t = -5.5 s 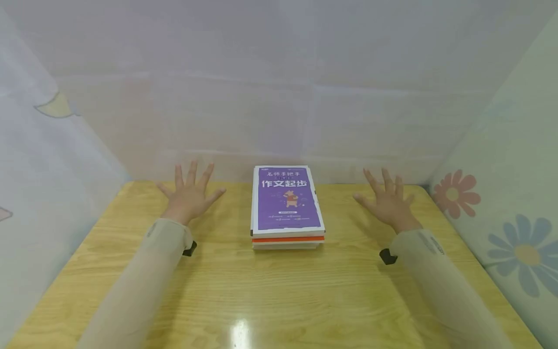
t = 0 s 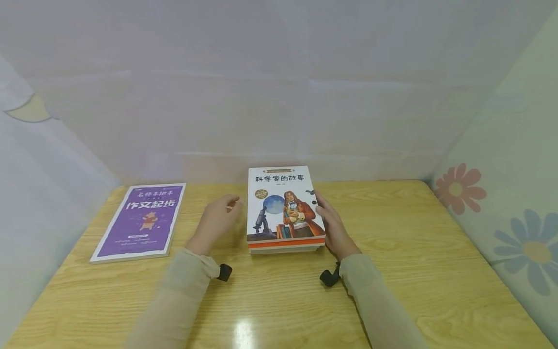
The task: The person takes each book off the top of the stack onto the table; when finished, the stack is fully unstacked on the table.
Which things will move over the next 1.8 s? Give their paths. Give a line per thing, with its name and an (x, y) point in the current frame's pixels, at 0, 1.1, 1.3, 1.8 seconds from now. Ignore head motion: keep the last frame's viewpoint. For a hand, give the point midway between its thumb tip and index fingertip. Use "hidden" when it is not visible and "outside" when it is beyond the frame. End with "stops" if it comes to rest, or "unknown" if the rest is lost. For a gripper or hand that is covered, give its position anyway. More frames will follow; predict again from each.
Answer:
white book with scientist and telescope: (283, 202) (282, 202) (279, 203) (262, 197)
left hand: (233, 199) (244, 203) (242, 204) (226, 196)

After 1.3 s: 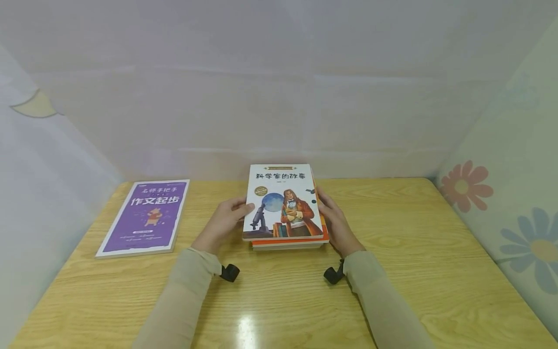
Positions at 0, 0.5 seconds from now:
white book with scientist and telescope: (282, 200) (265, 194)
left hand: (245, 201) (229, 193)

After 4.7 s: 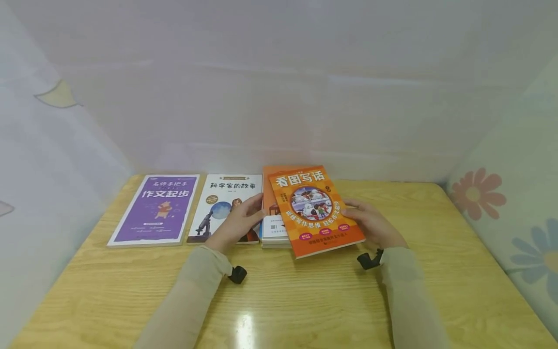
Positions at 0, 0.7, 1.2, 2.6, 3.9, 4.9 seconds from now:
bright orange book with round picture: (310, 208) (359, 186) (366, 204) (357, 212) stops
orange book with white band: (273, 211) (273, 211) (273, 211) (273, 211) (301, 199) (309, 206)
right hand: (331, 206) (379, 192) (384, 206) (352, 203) (320, 206) (332, 212)

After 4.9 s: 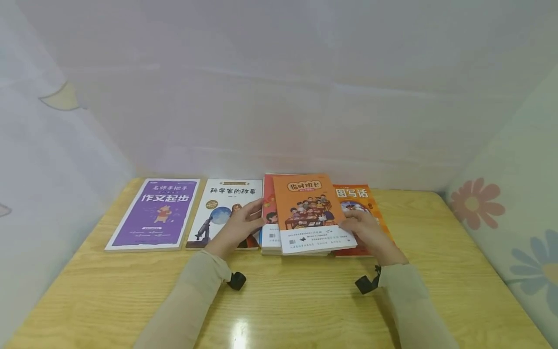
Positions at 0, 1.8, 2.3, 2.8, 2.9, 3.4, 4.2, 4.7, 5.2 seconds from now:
orange book with white band: (310, 211) (427, 217) (421, 221) stops
red book with white band: (270, 211) (270, 211) (270, 211) (270, 211) (270, 211) (270, 211) (288, 211) (281, 213) (271, 214)
left hand: (259, 209) (258, 210) (258, 210) (259, 210) (259, 209) (259, 210) (250, 214) (244, 213) (232, 210)
right hand: (333, 218) (452, 233) (445, 228) (435, 217) (418, 213) (346, 212) (317, 219) stops

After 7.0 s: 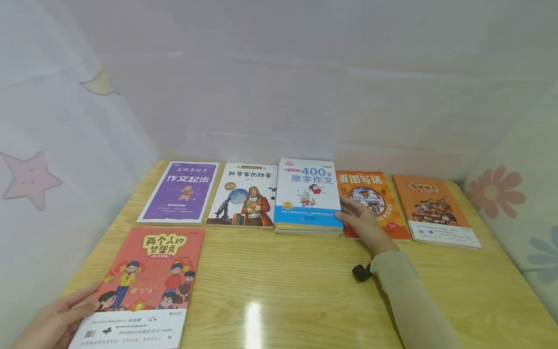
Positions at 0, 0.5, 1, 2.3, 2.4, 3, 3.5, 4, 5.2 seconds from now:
white and blue 400 book: (308, 191) (308, 191) (308, 191) (307, 192) (307, 192) (295, 193) (274, 210) (234, 249) (227, 282)

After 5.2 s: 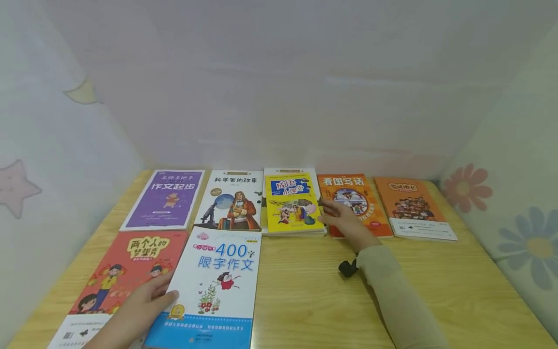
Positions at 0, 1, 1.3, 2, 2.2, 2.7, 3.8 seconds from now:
small yellow book: (292, 201) (295, 204) (295, 203) (297, 205) (300, 207) (308, 213) (297, 282)
left hand: (172, 281) (245, 210) (248, 209) (246, 223) unknown
right hand: (311, 207) (311, 206) (310, 206) (311, 207) (314, 207) (322, 210) (319, 281)

